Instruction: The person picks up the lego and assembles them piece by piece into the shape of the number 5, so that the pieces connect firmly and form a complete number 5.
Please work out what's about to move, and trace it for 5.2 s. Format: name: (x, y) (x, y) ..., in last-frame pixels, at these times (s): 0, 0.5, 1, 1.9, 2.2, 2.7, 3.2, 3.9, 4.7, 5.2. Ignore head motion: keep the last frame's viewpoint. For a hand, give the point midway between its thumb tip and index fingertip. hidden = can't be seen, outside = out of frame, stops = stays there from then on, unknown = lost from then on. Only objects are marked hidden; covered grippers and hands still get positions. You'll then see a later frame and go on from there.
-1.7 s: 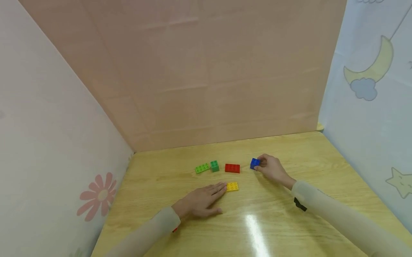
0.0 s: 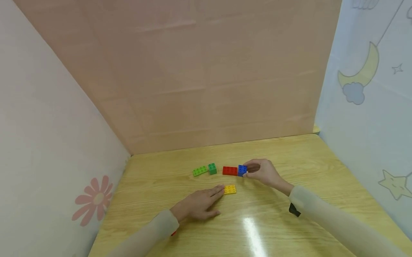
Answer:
blue square lego brick: (242, 171) (238, 175) (235, 179) (232, 186) stops
right hand: (248, 172) (243, 177) (241, 181) (237, 190) stops

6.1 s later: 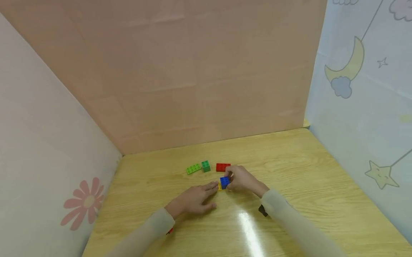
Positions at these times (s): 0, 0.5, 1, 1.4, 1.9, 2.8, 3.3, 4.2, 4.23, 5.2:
right hand: (230, 187) (228, 187) (228, 179) (231, 169) stops

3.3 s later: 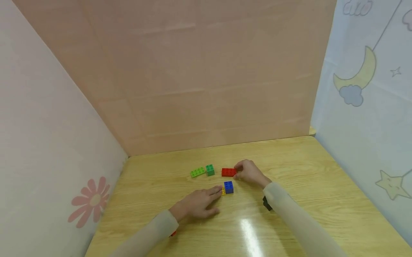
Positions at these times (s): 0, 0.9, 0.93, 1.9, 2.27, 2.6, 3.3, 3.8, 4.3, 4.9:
red rectangular lego brick: (229, 172) (229, 170) (229, 171) (228, 171) (229, 171) (230, 172) (227, 175) (225, 179) (224, 182) (224, 182)
right hand: (237, 175) (237, 172) (237, 172) (237, 172) (238, 172) (238, 172) (236, 177) (233, 181) stops

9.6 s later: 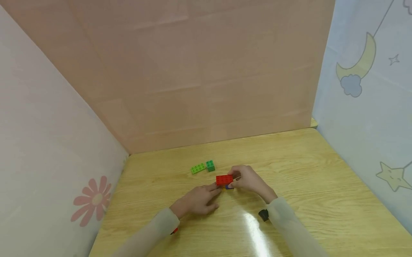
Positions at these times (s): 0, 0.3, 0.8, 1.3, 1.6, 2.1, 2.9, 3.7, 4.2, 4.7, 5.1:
green square lego brick: (210, 166) (210, 166) (210, 166) (210, 166) (210, 166) (210, 166) (210, 166) (211, 166) (211, 163) (216, 165) (219, 172)
left hand: (224, 199) (224, 199) (224, 198) (216, 193) (212, 185) (211, 166) (211, 164) (214, 166) (214, 165) (219, 166) (223, 174)

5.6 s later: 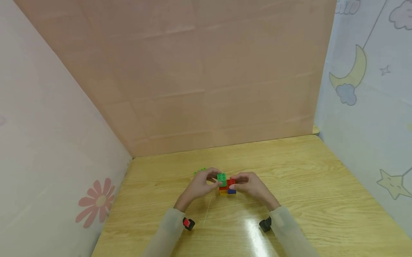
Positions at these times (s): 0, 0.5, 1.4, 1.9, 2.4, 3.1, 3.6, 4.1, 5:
left hand: (226, 181) (226, 182) (226, 182) (226, 183) (228, 183) (227, 183) (208, 179) (205, 174) (202, 176)

